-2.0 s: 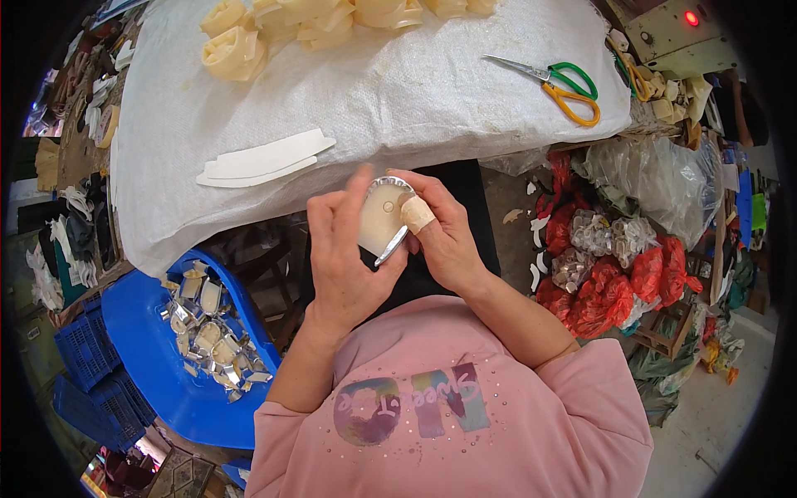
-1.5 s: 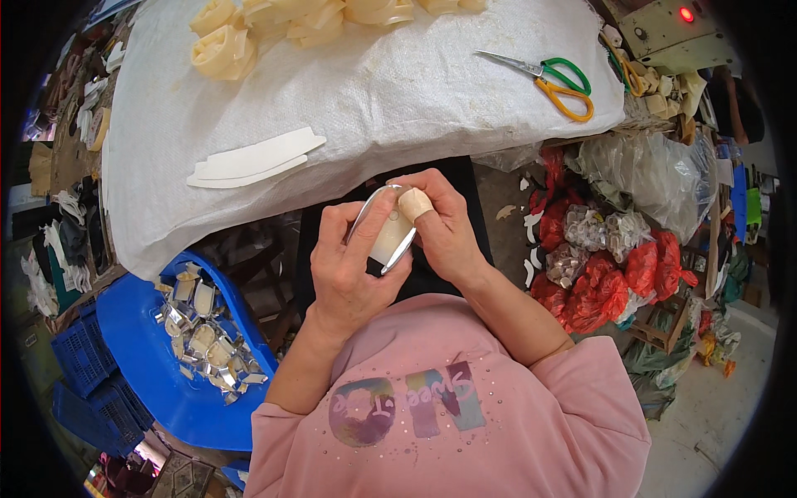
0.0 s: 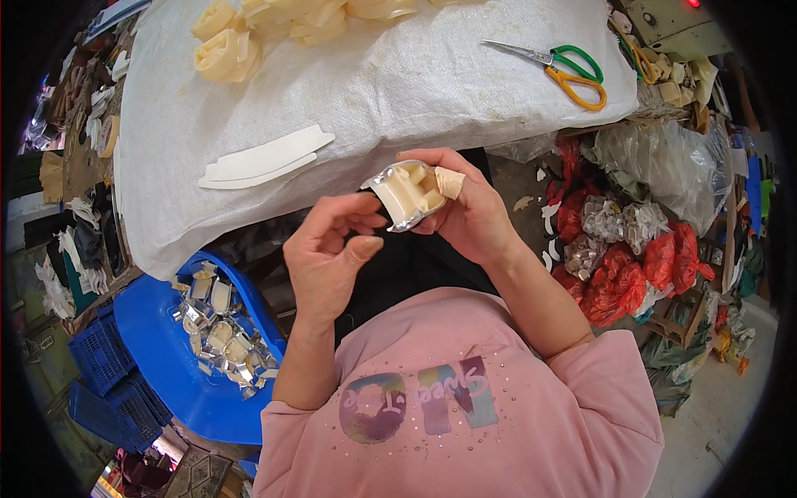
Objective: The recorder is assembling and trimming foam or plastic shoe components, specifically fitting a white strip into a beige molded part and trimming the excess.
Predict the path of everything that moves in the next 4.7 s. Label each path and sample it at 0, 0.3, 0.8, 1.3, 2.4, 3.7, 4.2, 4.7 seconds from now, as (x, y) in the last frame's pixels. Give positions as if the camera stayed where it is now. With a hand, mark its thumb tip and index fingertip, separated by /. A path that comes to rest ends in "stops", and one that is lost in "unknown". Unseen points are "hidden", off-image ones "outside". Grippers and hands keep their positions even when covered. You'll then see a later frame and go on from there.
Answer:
beige heel block with silver wrap: (406, 194) (407, 215) (439, 227) (453, 236) (400, 117) stops
scissors with green and orange handles: (548, 60) (548, 60) (548, 60) (548, 60) (554, 60) (472, 32) (515, 45) (513, 68)
left hand: (378, 235)/(367, 199) (383, 226)/(362, 200) (430, 259)/(432, 255) (438, 246)/(436, 232) (393, 150)/(411, 133) (392, 146)/(391, 126) stops
right hand: (438, 172)/(400, 157) (430, 180)/(390, 179) (421, 178)/(373, 181) (423, 182)/(373, 197) (562, 83)/(570, 51) (452, 44)/(439, 17) (494, 55)/(472, 22) (499, 75)/(474, 47)

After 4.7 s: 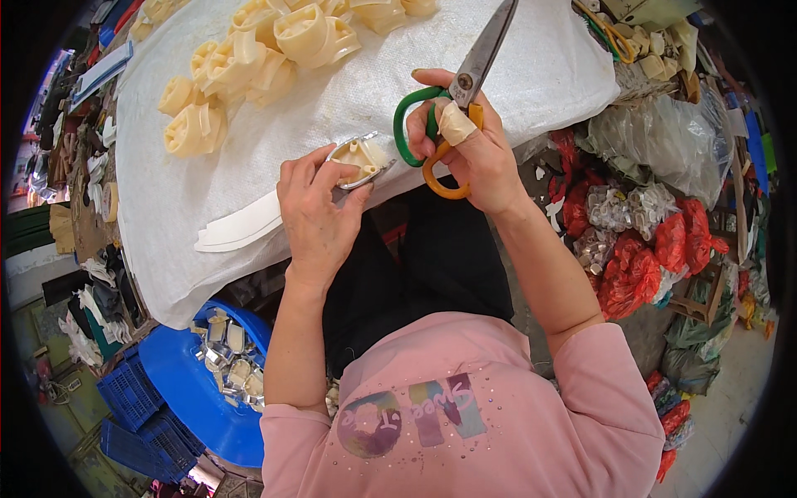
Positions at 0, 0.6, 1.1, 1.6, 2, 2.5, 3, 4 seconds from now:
beige heel block with silver wrap: (359, 162) (350, 161) (345, 165) (351, 162) (348, 161) (348, 158) (337, 211) (202, 308)
scissors with green and orange handles: (462, 90) (446, 68) (435, 69) (458, 58) (475, 95) (461, 106) (540, 97) (503, 56)
left hand: (360, 188)/(351, 171) (359, 191)/(348, 172) (358, 190)/(347, 173) (355, 188)/(345, 172) (355, 190)/(346, 172) (357, 187)/(348, 170) (356, 241)/(328, 222) (228, 306)/(209, 326)
right hand: (440, 108)/(414, 80) (462, 61)/(426, 37) (404, 73)/(380, 56) (431, 67)/(399, 43) (470, 102)/(432, 65) (458, 112)/(424, 72) (529, 106)/(494, 64) (491, 77)/(487, 45)

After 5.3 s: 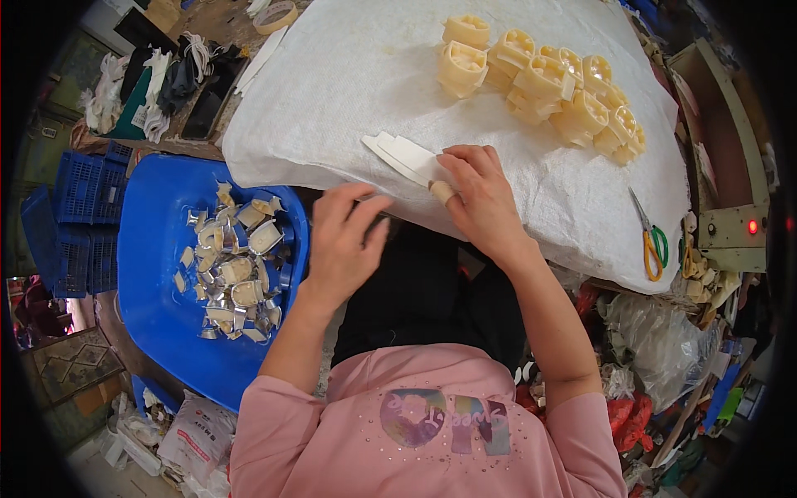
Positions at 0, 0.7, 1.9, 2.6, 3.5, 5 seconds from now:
curved white strip with silver face: (411, 154) (429, 164) (477, 201) (542, 202) (595, 163) (491, 240)
beige molded heel block: hidden hidden (628, 139) (590, 159) (598, 154) (519, 280)
beige molded heel block: hidden hidden (623, 148) (586, 169) (600, 174) (600, 174)
left hand: (374, 222)/(379, 199) (421, 208)/(438, 177) (452, 195)/(477, 189) (529, 197)/(544, 192) (588, 166)/(597, 153) (477, 245)/(506, 231)
right hand: (445, 185)/(443, 165) (519, 169)/(523, 158) (615, 158)/(632, 140) (576, 197)/(593, 168) (600, 194)/(604, 159) (524, 280)/(546, 269)

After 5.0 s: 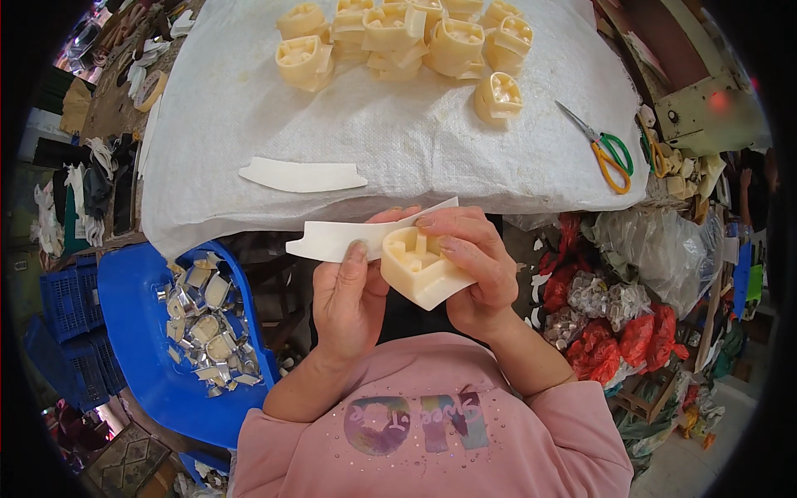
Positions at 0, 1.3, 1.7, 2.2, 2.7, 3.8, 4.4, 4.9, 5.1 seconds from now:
curved white strip with silver face: (367, 234) (386, 237) (397, 248) (418, 226) (411, 261) (412, 258) (418, 270) (409, 238) (435, 230)
beige molded heel block: (421, 264) (418, 241) (423, 244) (423, 237) (422, 266) (426, 267) (430, 280) (420, 260) (405, 250)
left hand: (355, 245)/(396, 212) (366, 240)/(383, 228) (394, 248)/(400, 240) (410, 260)/(405, 228) (404, 259)/(437, 247) (410, 271)/(406, 259) (428, 263)/(413, 264) (425, 281)/(417, 272) (398, 271)/(401, 265)
right hand: (439, 257)/(437, 246) (446, 265)/(426, 251) (451, 269)/(439, 258) (443, 261)/(429, 247) (446, 283)/(430, 270) (442, 279)/(432, 257) (446, 289)/(429, 268) (435, 278)/(421, 264) (430, 290)/(418, 257)

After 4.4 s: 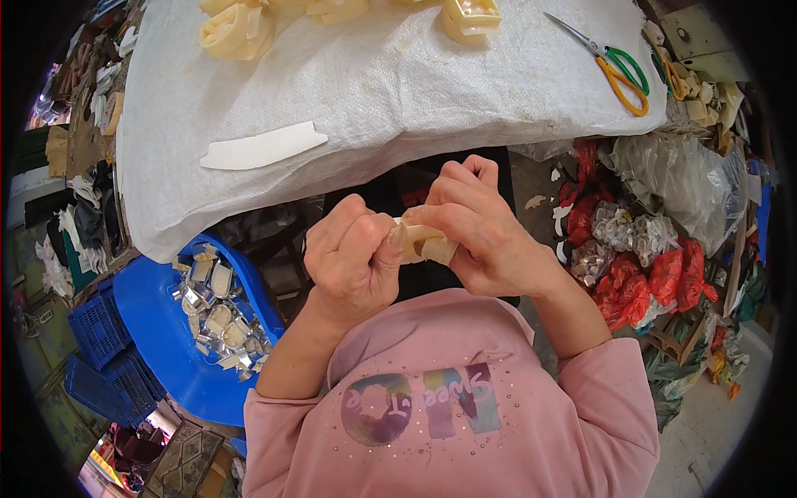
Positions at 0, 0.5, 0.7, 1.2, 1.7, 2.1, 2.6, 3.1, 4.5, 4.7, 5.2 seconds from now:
curved white strip with silver face: (398, 229) (381, 194) (411, 179) (428, 194) (420, 199) (401, 199) (411, 201) (415, 214) (446, 210) (427, 195) (417, 192)
beige molded heel block: (415, 239) (398, 217) (378, 208) (407, 227) (414, 220) (408, 217) (409, 216) (419, 224) (425, 221) (414, 211) (421, 217)
left hand: (406, 221)/(390, 223) (409, 240)/(392, 234) (379, 233)/(373, 228) (405, 249)/(395, 248) (410, 249)/(404, 252) (406, 243)/(403, 249) (403, 231)/(387, 230) (411, 238)/(400, 242) (421, 214)/(409, 198) (406, 214)/(395, 206) (420, 243)/(420, 238)
right hand: (440, 245)/(413, 224) (423, 235)/(398, 223) (417, 250)/(391, 216) (459, 195)/(445, 178) (461, 202)/(435, 204) (441, 199)/(419, 206) (443, 187)/(416, 179) (419, 212)/(396, 182) (464, 164)/(449, 174) (474, 159)/(450, 149) (431, 232)/(407, 157)

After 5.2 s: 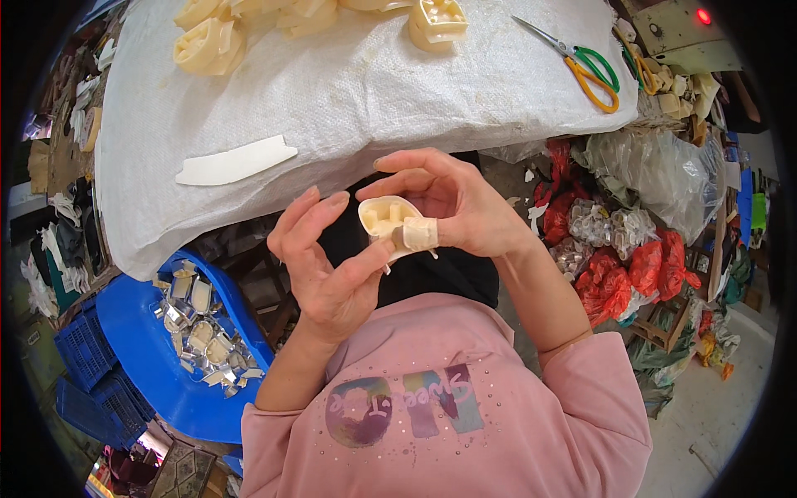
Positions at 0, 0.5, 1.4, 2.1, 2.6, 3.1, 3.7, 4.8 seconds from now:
curved white strip with silver face: (386, 200) (362, 257) (344, 222) (387, 269) (354, 192) (343, 201) (337, 193) (375, 236)
beige molded heel block: (391, 225) (382, 233) (372, 239) (387, 247) (364, 224) (372, 215) stops
left hand: (392, 250)/(391, 246) (351, 217)/(378, 167) (357, 226)/(371, 179) (349, 210)/(355, 168) (315, 200)/(346, 171) (325, 213)/(347, 168) (345, 222)/(349, 169) (397, 239)/(356, 177)
right hand: (401, 239)/(375, 166) (385, 259)/(374, 198) (380, 267)/(370, 196) (376, 224)/(358, 210) (395, 216)/(357, 176) (402, 198)/(368, 166) (388, 208)/(361, 171) (395, 203)/(387, 173)

